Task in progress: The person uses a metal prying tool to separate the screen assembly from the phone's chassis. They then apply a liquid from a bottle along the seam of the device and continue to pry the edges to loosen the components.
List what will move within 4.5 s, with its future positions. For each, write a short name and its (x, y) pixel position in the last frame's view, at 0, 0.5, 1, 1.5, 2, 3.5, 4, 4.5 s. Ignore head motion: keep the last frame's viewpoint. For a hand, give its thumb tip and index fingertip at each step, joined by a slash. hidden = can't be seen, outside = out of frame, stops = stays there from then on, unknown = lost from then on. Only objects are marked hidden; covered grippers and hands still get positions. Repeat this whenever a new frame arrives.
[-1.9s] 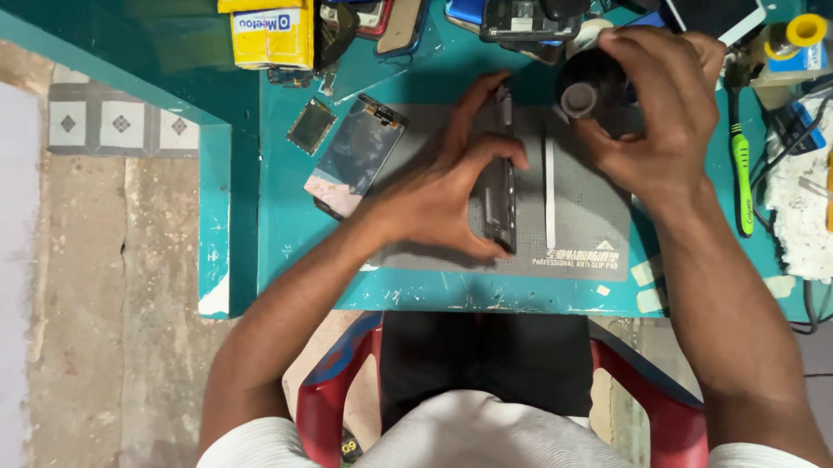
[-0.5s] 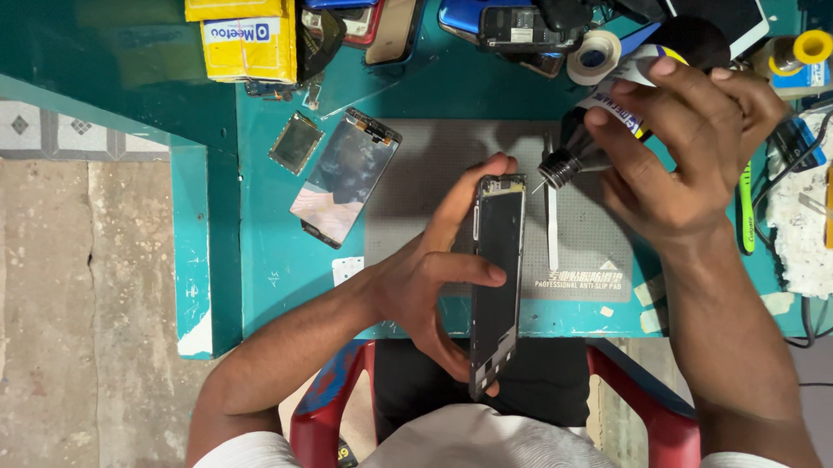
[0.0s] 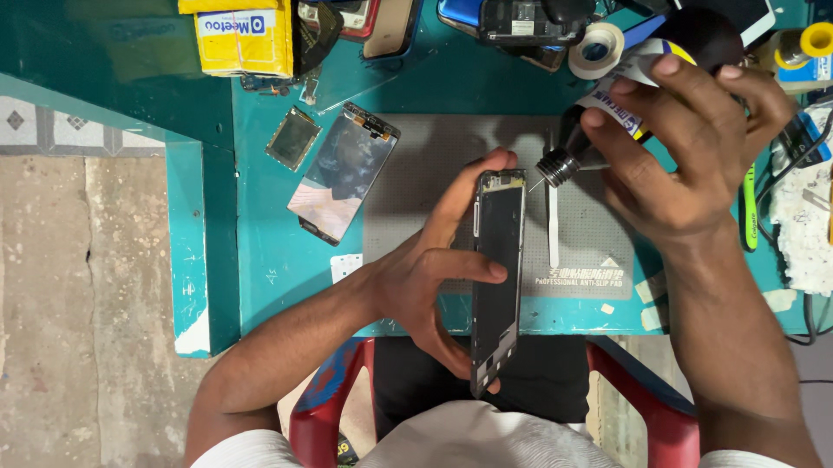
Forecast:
black smartphone chassis: (497, 281) (497, 278) (497, 277) (498, 277) (492, 271) (483, 255) (472, 236) (460, 216)
black needle-tip bottle: (644, 88) (644, 87) (644, 86) (646, 87) (642, 93) (626, 103) (619, 114) (604, 122)
left hand: (483, 388)/(496, 275) (484, 387)/(493, 271) (484, 385)/(494, 270) (481, 384)/(499, 276) (486, 376)/(490, 263) (487, 361)/(482, 248) (487, 342)/(462, 219) (487, 322)/(447, 201)
right hand: (595, 127)/(594, 129) (590, 130)/(590, 136) (586, 130)/(592, 139) (586, 127)/(594, 142) (580, 136)/(587, 151) (565, 149)/(563, 155) (562, 158)/(545, 166) (555, 161)/(532, 170)

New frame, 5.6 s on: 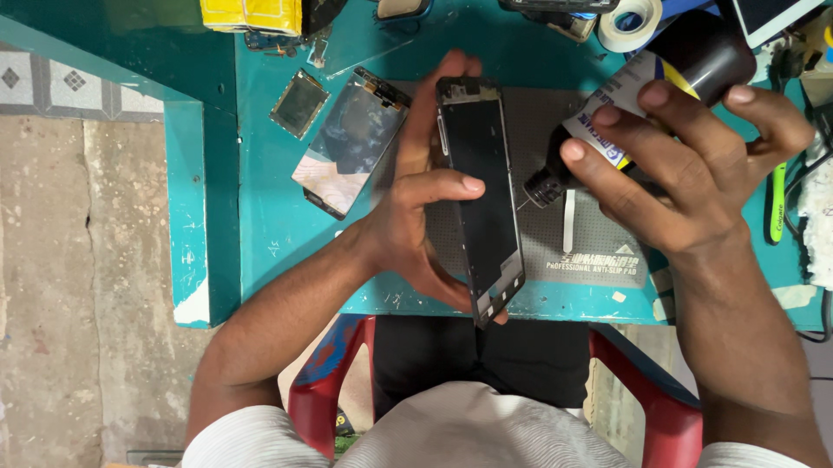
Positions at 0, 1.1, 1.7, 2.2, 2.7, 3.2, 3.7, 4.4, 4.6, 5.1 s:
black smartphone chassis: (482, 199) (472, 191) (455, 165) (452, 164) (446, 157) (440, 152) (440, 148) (487, 156) (488, 149) (493, 152)
black needle-tip bottle: (643, 101) (641, 100) (629, 107) (619, 108) (614, 109) (615, 110) (615, 104) (719, 110) (766, 108) (777, 112)
left hand: (502, 308)/(472, 183) (493, 304)/(462, 176) (495, 277)/(445, 153) (494, 274)/(440, 150) (489, 269)/(428, 142) (486, 268)/(420, 139) (489, 266)/(419, 130) (487, 242)/(499, 124) (485, 243)/(494, 124) (493, 242)/(503, 117)
right hand: (583, 137)/(558, 152) (578, 157)/(566, 160) (577, 156)/(559, 169) (574, 153)/(555, 169) (572, 156)/(553, 170) (576, 159)/(554, 171) (581, 157)/(570, 162) (702, 156)/(739, 71) (710, 150)/(763, 74) (622, 192)/(602, 155)

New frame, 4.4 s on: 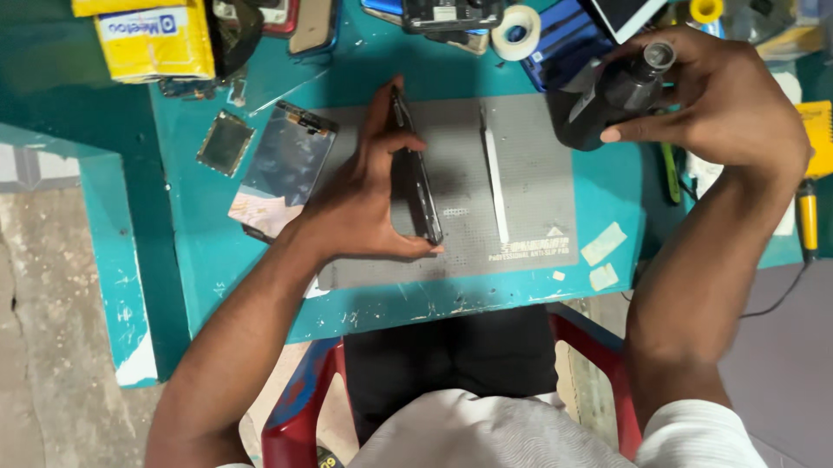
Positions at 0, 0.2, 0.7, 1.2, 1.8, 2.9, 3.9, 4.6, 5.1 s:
black needle-tip bottle: (607, 99) (642, 90) (603, 129) stops
metal tweezers: (495, 175) (495, 175) (495, 175) (542, 196) (598, 220) (499, 280) (485, 256) (480, 259) (451, 198)
left hand: (436, 250)/(420, 138) (434, 251)/(417, 137) (442, 249)/(426, 129) (438, 257)/(424, 133) (435, 260)/(425, 140) (430, 248)/(407, 127) (438, 237)/(412, 127) (429, 245)/(415, 126) (422, 250)/(420, 129)
right hand: (617, 136)/(632, 54) (624, 130)/(654, 54) (553, 182)/(525, 151) (543, 193)/(542, 180) (572, 208)/(582, 187) (474, 272)/(477, 252) (459, 248)/(459, 225) (454, 241)/(450, 219) (435, 187)/(428, 167)

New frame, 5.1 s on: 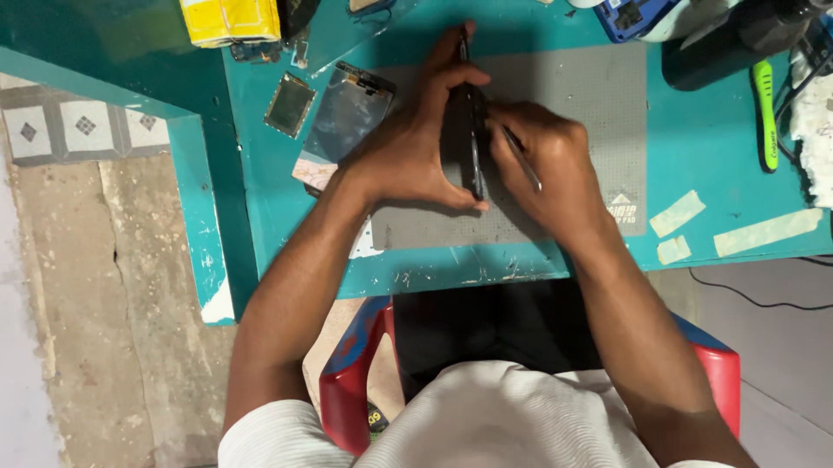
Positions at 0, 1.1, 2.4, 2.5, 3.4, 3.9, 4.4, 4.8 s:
black smartphone chassis: (470, 117) (480, 180) (472, 168) (473, 169) (470, 165) (471, 162) (467, 159) (466, 148)
metal tweezers: (513, 147) (533, 255) (546, 265) (544, 273) (515, 200) (538, 295) (533, 290) (531, 281)
left hand: (479, 205)/(483, 69) (481, 263)/(482, 112) (483, 255)/(466, 102) (482, 254)/(468, 102) (485, 254)/(466, 106) (485, 255)/(466, 107) (483, 248)/(464, 100) (481, 228)/(453, 87)
right hand: (497, 135)/(489, 113) (513, 239)/(511, 214) (520, 244)/(520, 219) (521, 259)/(522, 234) (497, 194)/(491, 173) (516, 282)/(515, 261) (512, 276)/(514, 258) (511, 268)/(511, 248)

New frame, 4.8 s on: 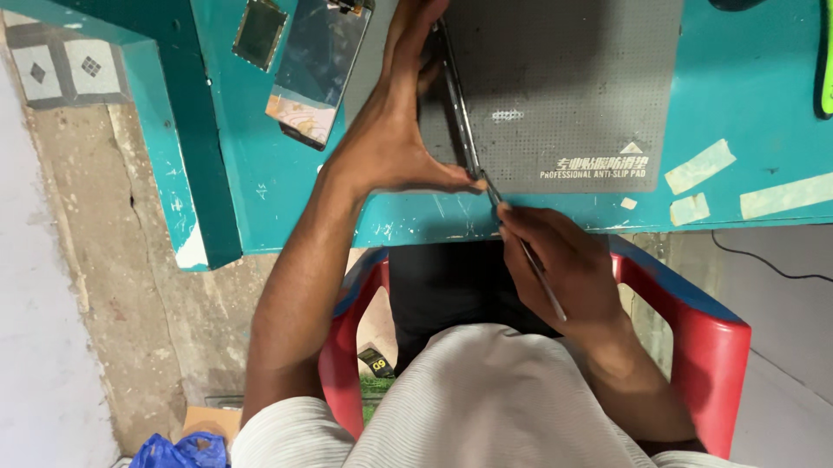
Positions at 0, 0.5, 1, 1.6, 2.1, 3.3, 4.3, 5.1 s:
metal tweezers: (525, 247) (519, 234) (504, 151) (496, 98) (494, 95) (530, 234) (519, 156) (552, 233)
left hand: (476, 187)/(431, 17) (473, 187)/(424, 15) (477, 192)/(421, 6) (480, 185)/outside (478, 187)/outside (478, 193)/outside (481, 186)/outside (479, 191)/(424, 10)
right hand: (504, 232)/(503, 210) (496, 216)/(493, 190) (482, 139)/(474, 111) (474, 87)/(459, 63) (472, 89)/(462, 61) (503, 212)/(497, 188) (492, 136)/(485, 116) (524, 223)/(515, 198)

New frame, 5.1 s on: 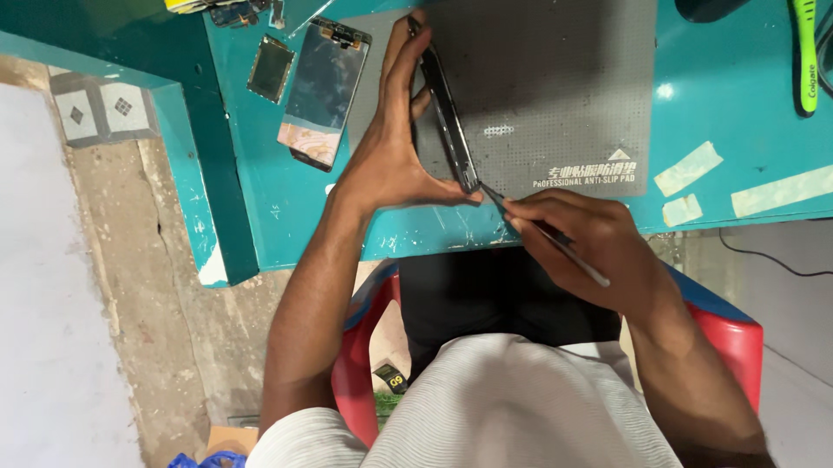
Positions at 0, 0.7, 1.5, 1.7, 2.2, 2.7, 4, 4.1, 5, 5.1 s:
black smartphone chassis: (444, 107) (443, 143) (450, 157) (450, 154) (451, 149) (451, 149) (432, 152) stops
metal tweezers: (547, 235) (594, 191) (581, 225) (580, 242) (645, 264) (668, 243) (659, 239) (648, 232) (646, 282) (646, 275)
left hand: (478, 202)/(420, 41) (479, 227)/(431, 119) (476, 256)/(412, 135) (476, 237)/(413, 134) (475, 227)/(407, 126) (470, 228)/(406, 129) (463, 210)/(400, 146) (464, 207)/(402, 143) (471, 206)/(417, 151) (469, 206)/(415, 149)
right hand: (520, 227)/(510, 204) (560, 181)/(544, 180) (560, 214)/(571, 185) (563, 230)/(574, 201) (638, 239)/(620, 233) (685, 220)/(639, 225) (642, 220)/(652, 207) (628, 219)/(636, 208) (634, 272)/(633, 258) (635, 266)/(635, 252)

